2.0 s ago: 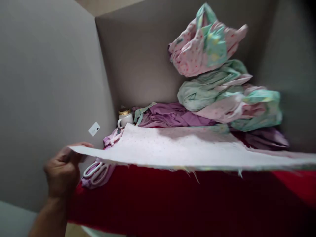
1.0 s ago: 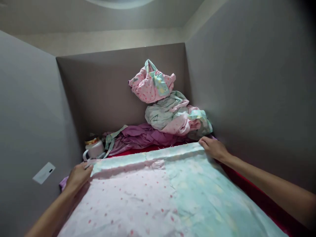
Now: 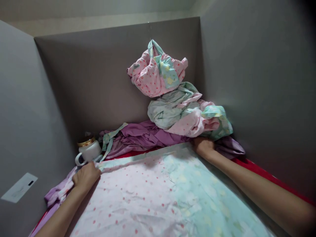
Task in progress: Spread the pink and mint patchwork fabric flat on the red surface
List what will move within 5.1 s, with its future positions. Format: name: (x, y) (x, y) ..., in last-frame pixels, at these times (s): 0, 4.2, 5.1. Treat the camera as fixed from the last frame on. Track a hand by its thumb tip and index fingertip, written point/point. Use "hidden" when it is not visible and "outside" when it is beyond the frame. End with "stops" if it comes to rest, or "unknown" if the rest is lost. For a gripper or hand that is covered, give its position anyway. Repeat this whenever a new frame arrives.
pink and mint patchwork fabric sheet: (163, 197) outside outside
left hand: (95, 168)/(94, 169) outside unknown
right hand: (195, 143)/(197, 145) outside outside

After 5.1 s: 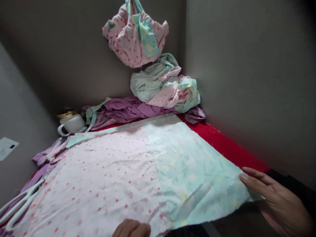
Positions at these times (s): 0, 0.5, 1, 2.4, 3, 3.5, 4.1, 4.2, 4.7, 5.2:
pink and mint patchwork fabric sheet: (138, 174) (135, 163) (132, 152) (135, 147) (134, 146) (134, 146) (131, 144) (131, 144) (132, 144) (136, 144)

